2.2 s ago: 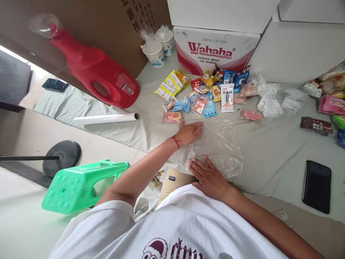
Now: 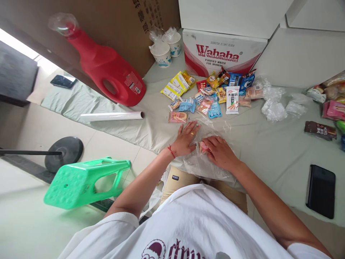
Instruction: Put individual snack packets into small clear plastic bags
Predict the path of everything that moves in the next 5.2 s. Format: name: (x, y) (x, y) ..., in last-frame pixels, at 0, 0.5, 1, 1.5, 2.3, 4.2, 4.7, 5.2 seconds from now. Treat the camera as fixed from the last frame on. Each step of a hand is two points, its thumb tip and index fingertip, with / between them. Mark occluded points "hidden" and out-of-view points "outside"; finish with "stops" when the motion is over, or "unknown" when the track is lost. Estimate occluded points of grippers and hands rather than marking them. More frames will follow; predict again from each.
pink snack packet: (205, 147) (208, 146) (210, 146) stops
pink snack packet: (255, 92) (255, 92) (255, 92) (255, 92) (257, 82) (166, 185) hidden hidden
left hand: (193, 146)/(200, 127) (183, 133)/(188, 133) (190, 130)/(195, 126) (204, 135)/(208, 132) (197, 137)/(199, 129) (169, 182)/(167, 168) unknown
right hand: (208, 152)/(201, 141) (213, 153)/(204, 142) (198, 153)/(197, 141) unknown

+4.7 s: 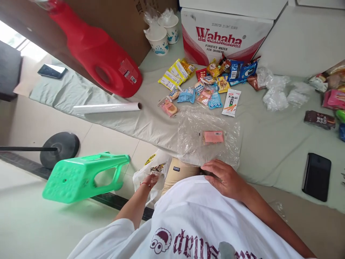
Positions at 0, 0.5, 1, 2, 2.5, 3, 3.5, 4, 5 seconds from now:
pink snack packet: (204, 96) (204, 96) (204, 96) (211, 90) (214, 134) (210, 135) (209, 137) (214, 134) (203, 133)
right hand: (206, 178)/(199, 169) (257, 134)/(254, 131) (248, 102)/(247, 101) (213, 93)/(210, 91) (216, 129)/(215, 136) (209, 141)/(205, 131) (210, 142)/(205, 132) (216, 141)/(212, 129) (202, 137)/(201, 122)

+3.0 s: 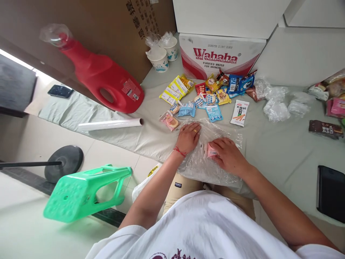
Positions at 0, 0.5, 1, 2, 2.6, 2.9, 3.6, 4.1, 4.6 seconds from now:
clear plastic wrap sheet: (212, 154) (212, 154) (212, 154) (209, 154) (208, 154) (210, 159) (215, 159) (208, 150) (202, 146)
pink snack packet: (214, 152) (214, 152) (214, 152) (214, 152) (214, 152) (214, 152) (211, 152) (208, 151) (205, 147)
pink snack packet: (213, 150) (212, 151) (216, 148) (205, 148) (208, 148) (208, 148) (210, 150) (207, 148) (205, 145)
left hand: (199, 133)/(203, 127) (199, 134)/(203, 127) (199, 133)/(203, 127) (186, 130)/(194, 126) (187, 132)/(192, 129) (187, 153)/(194, 150) (199, 160)/(207, 156) (196, 157)/(205, 155) (185, 143)/(185, 144)
right hand: (211, 156)/(207, 145) (213, 156)/(207, 145) (219, 154)/(214, 142) (205, 152)/(203, 136) (217, 127)/(216, 126) (230, 146)/(226, 147) (221, 182)/(215, 181) (216, 140)/(214, 141) (214, 140)/(213, 143)

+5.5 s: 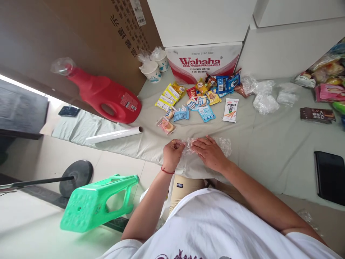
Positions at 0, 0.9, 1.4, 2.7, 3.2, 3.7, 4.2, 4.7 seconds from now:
clear plastic wrap sheet: (205, 146) (209, 148) (200, 149) (204, 151) outside (332, 90) (330, 93) (330, 93)
pink snack packet: hidden (204, 148) (200, 150) (205, 153) outside (333, 92) (330, 95) (330, 95)
pink snack packet: hidden (204, 147) (201, 148) (204, 151) outside (332, 90) (330, 93) (330, 93)
crumpled clear plastic wrap: (266, 103) (266, 103) (266, 103) (266, 103) (266, 103) (266, 103) (264, 98) (249, 100)
left hand: (185, 143)/(183, 146) (196, 148)/(196, 146) (200, 149)/(195, 147) (205, 150)/(199, 142) (189, 149)/(188, 145) (189, 149)/(191, 146) (191, 149)/(194, 148) (191, 149)/(194, 148)
right hand: (196, 152)/(189, 149) (223, 147)/(223, 146) (208, 149)/(205, 150) (210, 155)/(207, 154) outside (343, 92)/outside (268, 93)/(273, 92) (257, 90)/(262, 88)

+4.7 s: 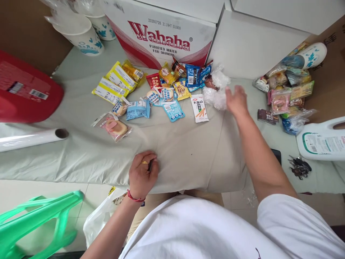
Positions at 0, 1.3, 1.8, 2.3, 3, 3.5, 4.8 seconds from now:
crumpled clear plastic wrap: (220, 99) (223, 99) (223, 99) (223, 99) (213, 97) (190, 106) (199, 110)
blue-and-white round biscuit packets: (161, 95) (161, 95) (161, 95) (161, 95) (161, 95) (161, 95) (167, 87)
plastic-wrapped blue snack bundle: (295, 122) (291, 126) (288, 125) (284, 124) (284, 124) hidden hidden
left hand: (154, 159)/(158, 158) (155, 159)/(159, 156) (156, 159)/(159, 156) (174, 131)/(172, 132) (185, 125)/(188, 120) (186, 120)/(188, 109) (175, 99)/(174, 85)
right hand: (228, 89)/(232, 87) (305, 120)/(297, 120) unknown

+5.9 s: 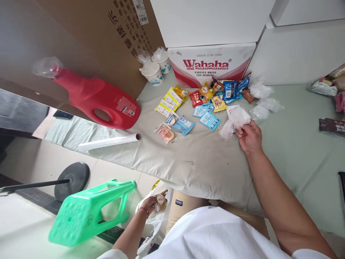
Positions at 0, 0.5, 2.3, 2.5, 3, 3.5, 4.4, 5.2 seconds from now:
crumpled clear plastic wrap: (235, 121) (235, 121) (238, 128) (239, 126) (235, 130) (233, 128) (240, 130) (237, 146)
right hand: (240, 126)/(245, 126) (239, 126)/(244, 127) (238, 129)/(242, 128) (239, 127)/(244, 127) (234, 131)/(237, 133) (246, 123)/(250, 126) (239, 136)/(239, 139) (261, 159)/(262, 159)

